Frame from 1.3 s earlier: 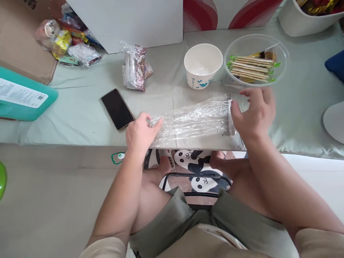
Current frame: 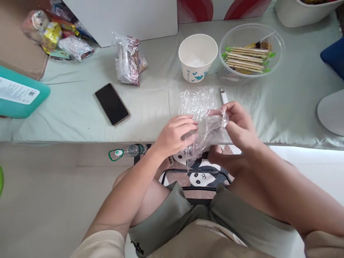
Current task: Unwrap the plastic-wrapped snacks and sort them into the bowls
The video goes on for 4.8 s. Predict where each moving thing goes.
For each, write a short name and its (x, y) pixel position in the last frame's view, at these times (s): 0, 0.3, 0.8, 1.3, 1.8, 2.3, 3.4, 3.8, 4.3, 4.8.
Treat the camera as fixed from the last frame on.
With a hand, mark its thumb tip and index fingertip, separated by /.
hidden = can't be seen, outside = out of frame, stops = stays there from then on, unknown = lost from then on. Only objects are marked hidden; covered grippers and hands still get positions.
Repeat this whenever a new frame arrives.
clear plastic wrap sheet: (203, 120) (204, 112) (201, 111) (197, 114) (195, 118) (192, 116) (192, 120) (194, 118) (192, 119) (189, 116)
left hand: (195, 136)/(198, 132) (192, 126)/(187, 133) (192, 127)/(182, 110) (185, 125)/(179, 117) (180, 121)/(168, 125) (183, 136)/(189, 129) (180, 119)/(180, 116) (187, 127)/(189, 124) (189, 133)/(189, 121) (180, 117)/(183, 117)
right hand: (217, 122)/(221, 116) (216, 118)/(217, 122) (214, 116)/(216, 123) (217, 119)/(224, 101) (204, 130)/(203, 117) (204, 142)/(195, 126) (200, 127)/(196, 119) (195, 145)/(188, 136) (200, 123)/(198, 120) (196, 121)/(197, 103)

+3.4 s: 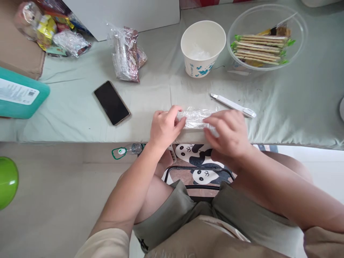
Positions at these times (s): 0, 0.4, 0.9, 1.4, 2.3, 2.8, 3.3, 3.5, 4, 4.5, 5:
bunch of red and white snack bars: (126, 54) (126, 54) (126, 54) (126, 54) (126, 54) (126, 54) (126, 54) (126, 54) (131, 61) (147, 74) (169, 102)
clear plastic wrap sheet: (124, 52) (124, 52) (124, 52) (124, 52) (124, 52) (124, 52) (124, 52) (124, 52) (130, 55) (146, 66) (170, 99)
plastic-wrapped blue snack pack: (142, 58) (142, 58) (142, 58) (142, 58) (142, 58) (142, 58) (142, 58) (142, 58) (135, 61) (129, 64) (144, 77)
left hand: (183, 118)/(183, 115) (190, 127)/(192, 123) (192, 133)/(192, 120) (183, 116)/(186, 115) (183, 119)/(190, 113) (193, 123)/(184, 125) (171, 106)/(167, 114) (166, 103)/(161, 114) (141, 95)/(143, 123) (142, 101)/(137, 97) (167, 101)/(164, 96)
right hand: (204, 127)/(200, 118) (199, 145)/(191, 135) (204, 122)/(202, 118) (200, 120)/(201, 100) (196, 125)/(196, 115) (192, 125)/(194, 124) (202, 14)/(203, 32) unknown

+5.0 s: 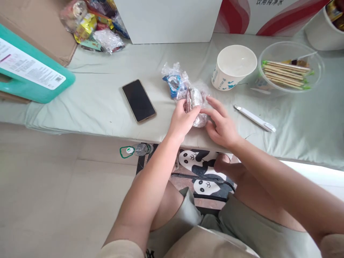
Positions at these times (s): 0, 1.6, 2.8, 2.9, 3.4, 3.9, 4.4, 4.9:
white utility knife: (255, 119) (237, 120) (265, 112) stops
bunch of red and white snack bars: (196, 106) (212, 108) (213, 116) (208, 112) (217, 130) (222, 126) (229, 126) (222, 127)
clear plastic wrap sheet: (196, 104) (215, 104) (215, 112) (210, 109) (213, 143) (216, 136) (228, 126) (207, 131)
left hand: (198, 105)/(193, 100) (218, 117)/(215, 102) (219, 111)/(205, 89) (210, 106)/(195, 87) (224, 123)/(218, 102) (220, 120)/(221, 113) (233, 134)/(229, 127) (199, 109)/(197, 109)
right hand: (208, 122)/(197, 113) (230, 120)/(232, 131) (228, 127)/(223, 121) (230, 130)/(223, 130) (237, 122)/(238, 113) (256, 93)/(249, 103) (273, 92)/(262, 93) (223, 137)/(213, 129)

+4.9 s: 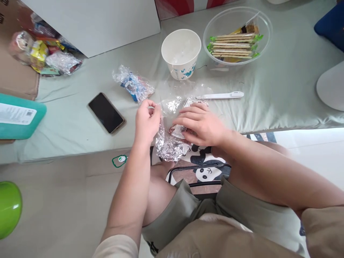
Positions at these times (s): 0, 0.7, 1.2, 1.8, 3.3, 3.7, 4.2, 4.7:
bunch of red and white snack bars: (185, 120) (191, 118) (190, 115) (194, 106) hidden (233, 24) (227, 40) (239, 32)
clear plastic wrap sheet: (172, 128) (173, 110) (174, 108) (160, 104) (160, 91) (159, 89) (162, 92) (169, 119)
left hand: (160, 108)/(157, 109) (167, 111)/(162, 114) (179, 102)/(171, 112) (146, 78)/(142, 106) (134, 85)/(139, 106) (137, 81)/(141, 101) (141, 84)/(143, 103) (130, 94)/(144, 113)
right hand: (184, 131)/(173, 126) (206, 124)/(199, 125) (194, 117)/(198, 96) (199, 98)/(192, 99) unknown

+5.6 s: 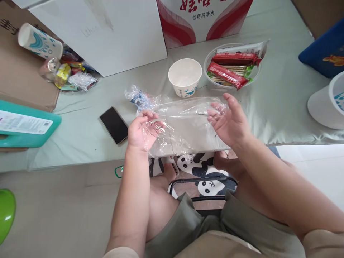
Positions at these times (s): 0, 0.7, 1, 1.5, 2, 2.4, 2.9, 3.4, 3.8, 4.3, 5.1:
clear plastic wrap sheet: (180, 123) (183, 124) (187, 120) (191, 123) (197, 116) (191, 118) (189, 120) (184, 121) (182, 136) (184, 120) (190, 122)
left hand: (149, 118)/(149, 118) (153, 110)/(154, 116) (140, 110)/(141, 119) (161, 122)/(162, 127) (142, 117)/(156, 116) (152, 104)/(153, 107) (137, 100)/(138, 110) (152, 115)/(149, 110) (167, 136)/(172, 123) (146, 105)/(167, 111) (177, 120)/(178, 121)
right hand: (220, 100)/(220, 101) (206, 113)/(207, 118) (233, 99)/(222, 113) (233, 107)/(223, 120) (245, 118)/(238, 92) (227, 108)/(228, 96) (231, 110)/(233, 112) (216, 120)/(225, 110) (200, 132)/(200, 106) (191, 118)/(198, 118) (204, 120)/(198, 123)

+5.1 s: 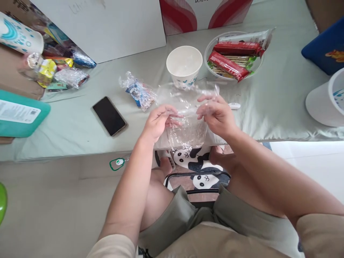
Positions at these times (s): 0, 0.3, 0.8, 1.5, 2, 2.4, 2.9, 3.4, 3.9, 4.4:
clear plastic wrap sheet: (187, 115) (188, 126) (184, 117) (188, 104) (185, 95) (171, 102) (172, 98) (171, 100) (171, 100) (166, 95)
left hand: (174, 112)/(175, 113) (166, 110)/(173, 115) (176, 122)/(172, 101) (178, 122)/(173, 113) (173, 114)/(169, 108) (168, 104)/(166, 109) (170, 104)/(167, 109) (168, 104)/(166, 108) (165, 103)/(164, 107) (161, 103)/(160, 107)
right hand: (201, 113)/(196, 116) (198, 115)/(197, 118) (195, 112)/(202, 95) (202, 97)/(205, 102) (198, 108)/(203, 106) (199, 108)/(202, 101) (202, 110)/(201, 109) (198, 116)/(201, 120) (201, 112)/(207, 106) (194, 114)/(202, 115)

